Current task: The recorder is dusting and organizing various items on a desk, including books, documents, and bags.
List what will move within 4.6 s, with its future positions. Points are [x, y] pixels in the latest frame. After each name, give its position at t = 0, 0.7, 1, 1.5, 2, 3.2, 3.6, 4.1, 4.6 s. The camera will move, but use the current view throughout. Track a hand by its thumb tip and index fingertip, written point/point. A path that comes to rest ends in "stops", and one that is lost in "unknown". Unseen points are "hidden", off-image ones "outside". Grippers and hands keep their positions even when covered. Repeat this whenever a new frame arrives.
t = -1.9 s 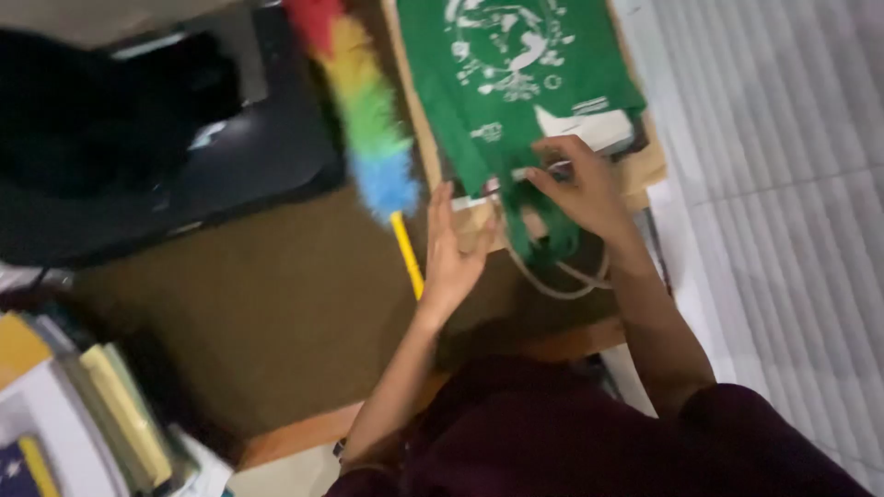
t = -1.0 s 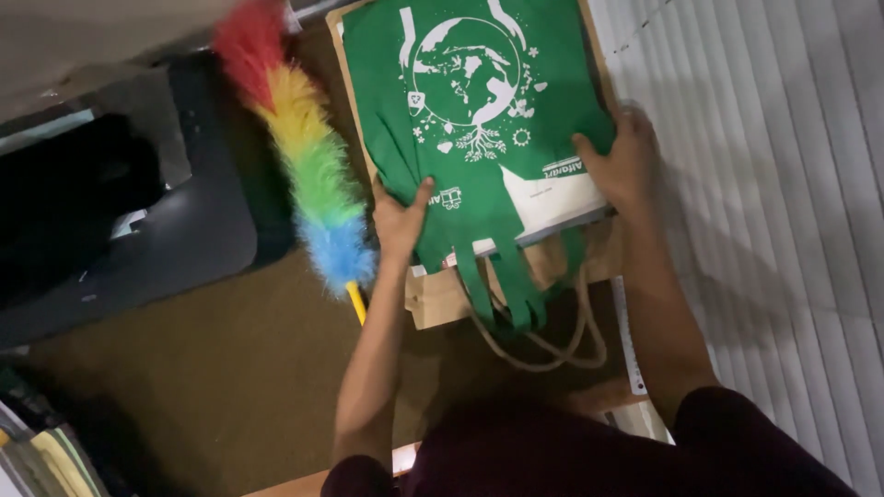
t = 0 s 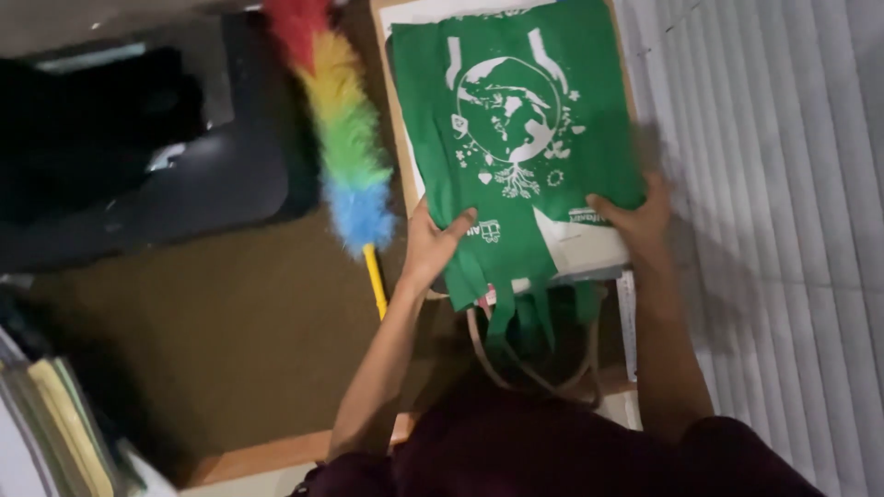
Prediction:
green tote bag with other bags stacked under it: [514, 149] [300, 314] [232, 359] [235, 367] [283, 322] stops
large brown envelopes with white and blue label: [435, 11] [435, 11] [435, 11] [435, 11] [435, 11] [514, 130] [519, 132] [453, 185] [226, 320]
left hand: [473, 211]/[465, 188] [289, 422]/[275, 405] [210, 468]/[197, 450] [184, 470]/[137, 477] [238, 414]/[207, 368] [451, 215]/[407, 205] [450, 207]/[441, 194] [379, 278]/[377, 258] [165, 487]/[166, 472]
right hand: [591, 196]/[619, 169] [406, 332]/[428, 304] [325, 382]/[346, 357] [304, 411]/[341, 367] [372, 324]/[389, 307] [580, 209]/[604, 189] [574, 219]/[592, 198] [541, 227]/[565, 204] [381, 304]/[395, 268]

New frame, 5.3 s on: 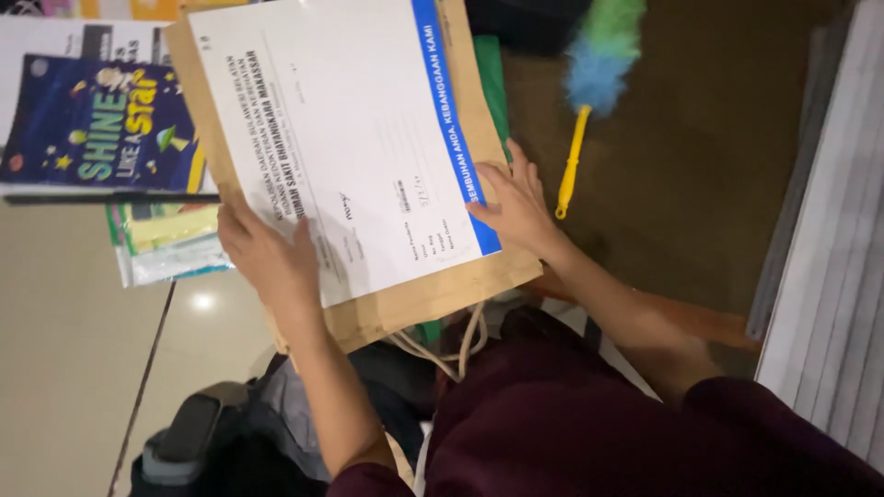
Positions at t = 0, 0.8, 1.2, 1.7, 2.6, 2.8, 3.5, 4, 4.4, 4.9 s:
large brown envelopes with white and blue label: [352, 152] [417, 195] stops
rainbow feather duster with yellow handle: [605, 48] [605, 48] [605, 48] [605, 48] [605, 48] [605, 48] [605, 48] [651, 14] [802, 18] outside
long steel ruler: [790, 179] [790, 179] [780, 173] [773, 175] [783, 168] [785, 162] [732, 125] [747, 151] [778, 107] [728, 148]
left hand: [304, 222]/[233, 195] [746, 239]/[750, 209] [794, 231]/[810, 209] [789, 226]/[797, 187] [805, 231]/[805, 177] [799, 226]/[800, 163] [724, 172]/[707, 149] [724, 185]/[726, 163] [719, 188]/[728, 152] [718, 182]/[703, 151]
right hand: [472, 208]/[477, 166] [796, 226]/[818, 208] [840, 236]/[870, 209] [816, 234]/[844, 207] [828, 246]/[832, 228] [824, 246]/[831, 226] [741, 166]/[739, 136] [586, 138]/[600, 140] [784, 152]/[811, 131] [831, 244]/[858, 225]

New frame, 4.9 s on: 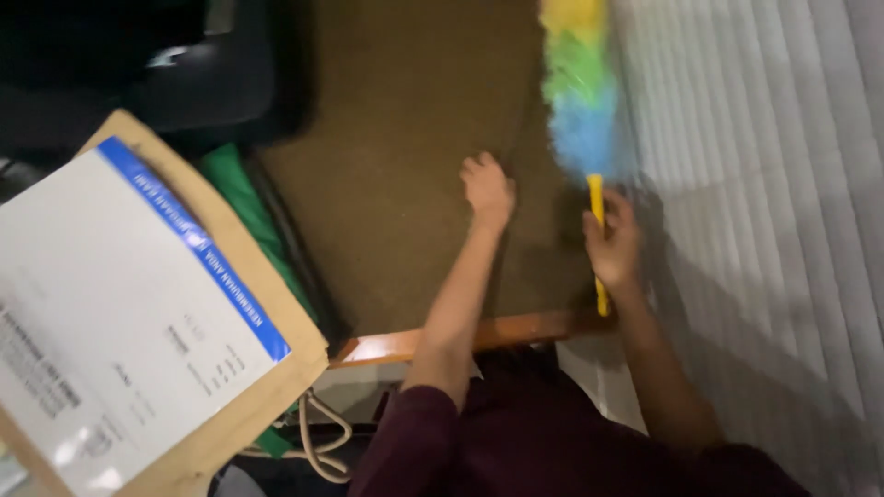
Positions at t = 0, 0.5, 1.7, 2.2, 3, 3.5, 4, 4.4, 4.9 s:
rainbow feather duster with yellow handle: [580, 83] [460, 112] [492, 145] [540, 91] [399, 172] [526, 136] [566, 207] [385, 324] [457, 241]
long steel ruler: [510, 150] [481, 203] [358, 244] [349, 233] [356, 223] [364, 221] [370, 231] [372, 237] [379, 231]
left hand: [509, 182]/[485, 160] [474, 233]/[481, 204] [361, 287]/[360, 271] [354, 285]/[356, 270] [363, 269]/[367, 258] [368, 263]/[375, 257] [375, 257]/[381, 245] [379, 256]/[381, 243] [385, 257]/[388, 244]
right hand: [587, 214]/[601, 192] [518, 245]/[525, 217] [504, 250]/[497, 243] [536, 197]/[534, 198] [471, 264]/[463, 258] [547, 246]/[543, 239] [591, 340]/[586, 316] [502, 398]/[502, 392] [522, 374]/[518, 369]

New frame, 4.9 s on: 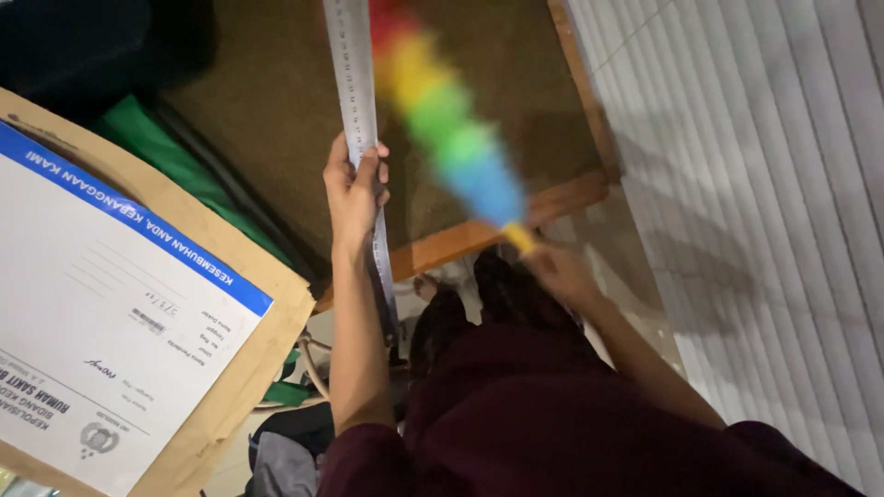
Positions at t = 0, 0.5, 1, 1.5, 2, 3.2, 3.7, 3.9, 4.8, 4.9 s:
rainbow feather duster with yellow handle: [445, 127] outside outside [335, 39] outside [410, 161] [361, 82] [378, 43] [333, 46] [333, 46]
long steel ruler: [359, 117] [339, 119] [324, 100] [326, 106] [320, 111] [353, 116] [340, 104] [335, 101] [348, 83] [370, 78]
left hand: [372, 146]/[372, 132] [355, 150]/[358, 141] [348, 147]/[353, 147] [348, 153]/[354, 146] [341, 155]/[347, 148] [368, 144]/[372, 137] [362, 149]/[360, 132] [359, 148]/[352, 122] [372, 117]/[376, 118] [392, 108]/[394, 105]
right hand: [532, 260]/[527, 257] [569, 98]/[563, 108] [539, 98]/[528, 77] [429, 121]/[421, 121] [549, 82]/[544, 82] [541, 225]/[545, 228] [458, 183]/[453, 178] [490, 137]/[487, 133] [405, 162]/[400, 157] [411, 128]/[401, 128]

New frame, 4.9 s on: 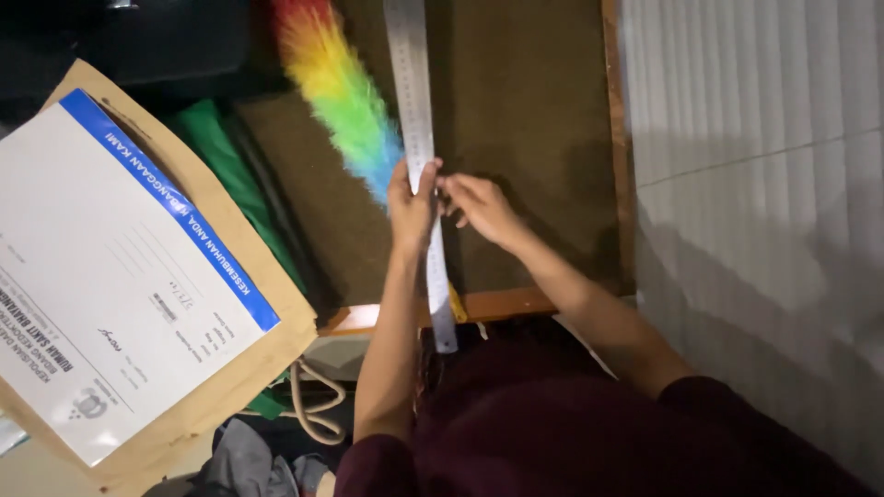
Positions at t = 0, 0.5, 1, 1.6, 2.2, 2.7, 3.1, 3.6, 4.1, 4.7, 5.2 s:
long steel ruler: [418, 138] [482, 113] [513, 106] [517, 108] [598, 77] [599, 79] [614, 91] [649, 120] stops
long steel ruler: hidden [494, 232] [473, 121] [484, 146] [516, 118] [516, 118] [516, 118] [516, 118] [529, 134] [532, 110] [585, 67]
left hand: [433, 165]/[435, 163] [475, 153]/[467, 142] [459, 140]/[452, 134] [465, 128]/[460, 123] [575, 97]/[569, 86] [571, 103]/[565, 85] [573, 108]/[567, 78] [575, 118]/[575, 98] [477, 169]/[457, 139] [533, 159]/[531, 146] [567, 119]/[560, 117]
right hand: [446, 184]/[437, 182] [503, 176]/[497, 166] [518, 170]/[522, 160] [525, 169]/[528, 154] [581, 160]/[592, 134] [581, 159]/[590, 131] [592, 181]/[592, 160] [580, 201]/[581, 189] [527, 209]/[545, 182] [551, 206]/[544, 213] [570, 180]/[588, 156]

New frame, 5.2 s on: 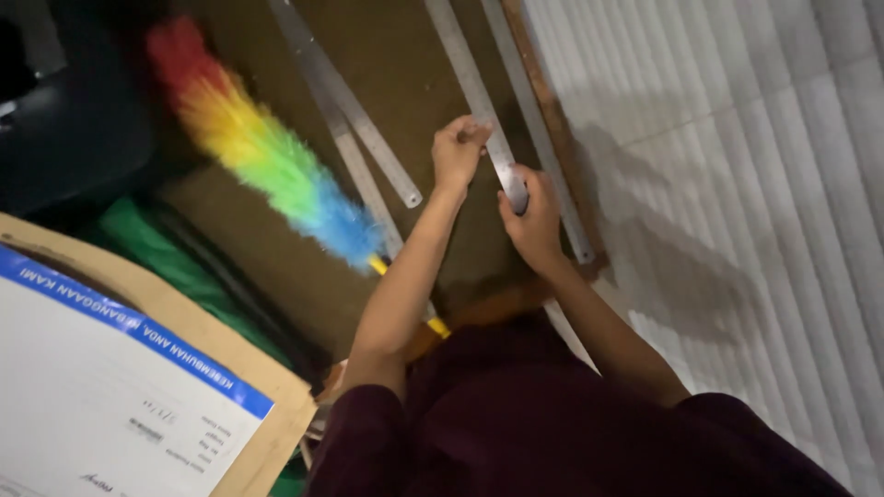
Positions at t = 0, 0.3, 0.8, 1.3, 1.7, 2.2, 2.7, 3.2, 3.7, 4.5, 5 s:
long steel ruler: [477, 94] [497, 59] [506, 62] [513, 100] [513, 100] [513, 100] hidden hidden hidden hidden hidden
long steel ruler: [352, 159] [352, 159] [352, 159] [352, 159] [338, 161] [342, 171] [509, 104] [507, 99] [511, 104] [541, 129] [541, 129]
short steel ruler: [352, 110] [352, 110] [352, 110] [352, 110] [352, 110] [352, 110] [352, 110] [352, 110] [352, 110] [345, 99] [401, 84]
left hand: [489, 123]/[482, 121] [491, 88]/[487, 87] [493, 88]/[479, 69] [448, 112]/[438, 92] [363, 170]/[339, 153] [342, 145]/[349, 155] [497, 69]/[496, 65] [503, 92]/[480, 64] [485, 102]/[466, 78] [396, 164]/[375, 152] [433, 153]/[422, 134]
right hand: [502, 194]/[515, 167] [509, 155]/[516, 124] [513, 149]/[511, 123] [492, 158]/[494, 131] [391, 210]/[388, 187] [398, 223]/[390, 194] [524, 159]/[532, 134] [513, 168]/[527, 138] [507, 165]/[517, 138] [409, 189]/[414, 165] [455, 187]/[455, 174]

